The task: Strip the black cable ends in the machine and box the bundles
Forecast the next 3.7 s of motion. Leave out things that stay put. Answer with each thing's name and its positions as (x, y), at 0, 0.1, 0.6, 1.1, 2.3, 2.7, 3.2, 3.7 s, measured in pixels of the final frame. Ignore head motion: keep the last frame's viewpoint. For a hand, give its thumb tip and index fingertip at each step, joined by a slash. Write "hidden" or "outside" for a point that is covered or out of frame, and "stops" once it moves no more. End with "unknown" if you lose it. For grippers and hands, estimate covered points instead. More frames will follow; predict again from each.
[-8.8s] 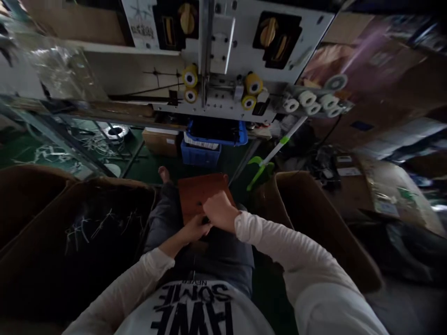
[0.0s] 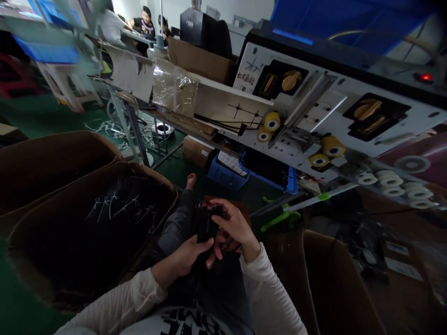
large bundle of black cables: (204, 234) (204, 231) (194, 230) (190, 228) (188, 229) (177, 216) (196, 224) (199, 224)
small bunch of cut black cables: (223, 124) (223, 124) (223, 124) (223, 124) (220, 119) (219, 201) (207, 235) (209, 236)
left hand: (213, 238)/(222, 242) (213, 239)/(221, 241) (204, 238)/(210, 240) (199, 237)/(205, 242) (197, 237)/(203, 241) (186, 223)/(193, 224) (207, 227)/(211, 231) (210, 230)/(214, 233)
right hand: (214, 217)/(210, 203) (213, 218)/(208, 202) (235, 144)/(233, 145) (247, 133)/(244, 140) (243, 123)/(239, 121) (218, 197)/(209, 196) (213, 215)/(211, 219) (214, 213)/(212, 214)

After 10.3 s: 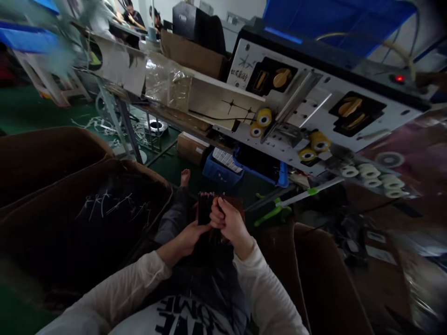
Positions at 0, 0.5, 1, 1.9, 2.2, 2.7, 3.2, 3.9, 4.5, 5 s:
large bundle of black cables: (204, 216) (199, 219) (195, 219) (197, 220) (198, 217) (201, 221) (198, 218) (199, 224) (193, 225) (187, 224)
left hand: (213, 223)/(215, 225) (209, 224)/(212, 234) (207, 226)/(209, 235) (210, 227)/(212, 229) (210, 223)/(212, 230) (211, 227)/(212, 230) (208, 225)/(210, 231) (207, 232)/(211, 236) (202, 234)/(204, 235) (196, 236)/(199, 237)
right hand: (221, 199)/(218, 206) (220, 198)/(215, 201) (215, 209)/(213, 213) (215, 207)/(214, 210) (210, 211)/(214, 219) (214, 203)/(213, 210) (208, 217)/(210, 224) (212, 209)/(208, 193) (221, 173)/(220, 164) (230, 125)/(229, 127)

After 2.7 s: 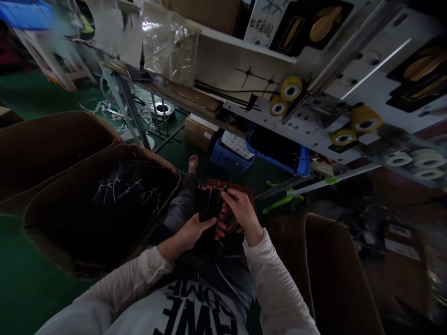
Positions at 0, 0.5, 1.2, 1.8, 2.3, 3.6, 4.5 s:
large bundle of black cables: (208, 210) (205, 208) (207, 214) (200, 215) (194, 213) (193, 202) (201, 208)
small bunch of cut black cables: (226, 95) (226, 95) (226, 95) (226, 95) (224, 88) (223, 215) (213, 210)
left hand: (219, 218)/(220, 220) (216, 215)/(218, 221) (215, 223)/(219, 226) (209, 225)/(212, 225) (203, 226)/(206, 227) (204, 213)/(206, 215) (213, 216)/(216, 219)
right hand: (223, 193)/(221, 199) (216, 207)/(218, 215) (221, 199)/(217, 182) (232, 160)/(231, 149) (244, 101)/(243, 103) (227, 214)/(222, 221) (211, 201)/(212, 205)

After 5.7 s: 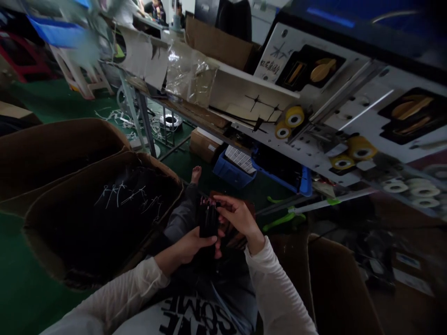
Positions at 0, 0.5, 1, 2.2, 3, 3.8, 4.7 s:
large bundle of black cables: (208, 224) (200, 223) (198, 224) (203, 220) (201, 221) (197, 221) (202, 217)
small bunch of cut black cables: (234, 116) (234, 116) (239, 113) (214, 224) hidden hidden hidden
small bunch of cut black cables: hidden hidden hidden (236, 115) (236, 115) (239, 115) (217, 229)
left hand: (217, 239)/(222, 235) (209, 237)/(213, 237) (208, 238)/(212, 238) (214, 230)/(219, 230) (212, 235)/(214, 235) (207, 236)/(209, 236) (214, 229)/(217, 229)
right hand: (218, 208)/(214, 195) (253, 137)/(254, 134) (258, 121)/(256, 120) (217, 211)/(213, 207) (218, 198)/(218, 181) (261, 121)/(260, 117) (216, 220)/(212, 223)

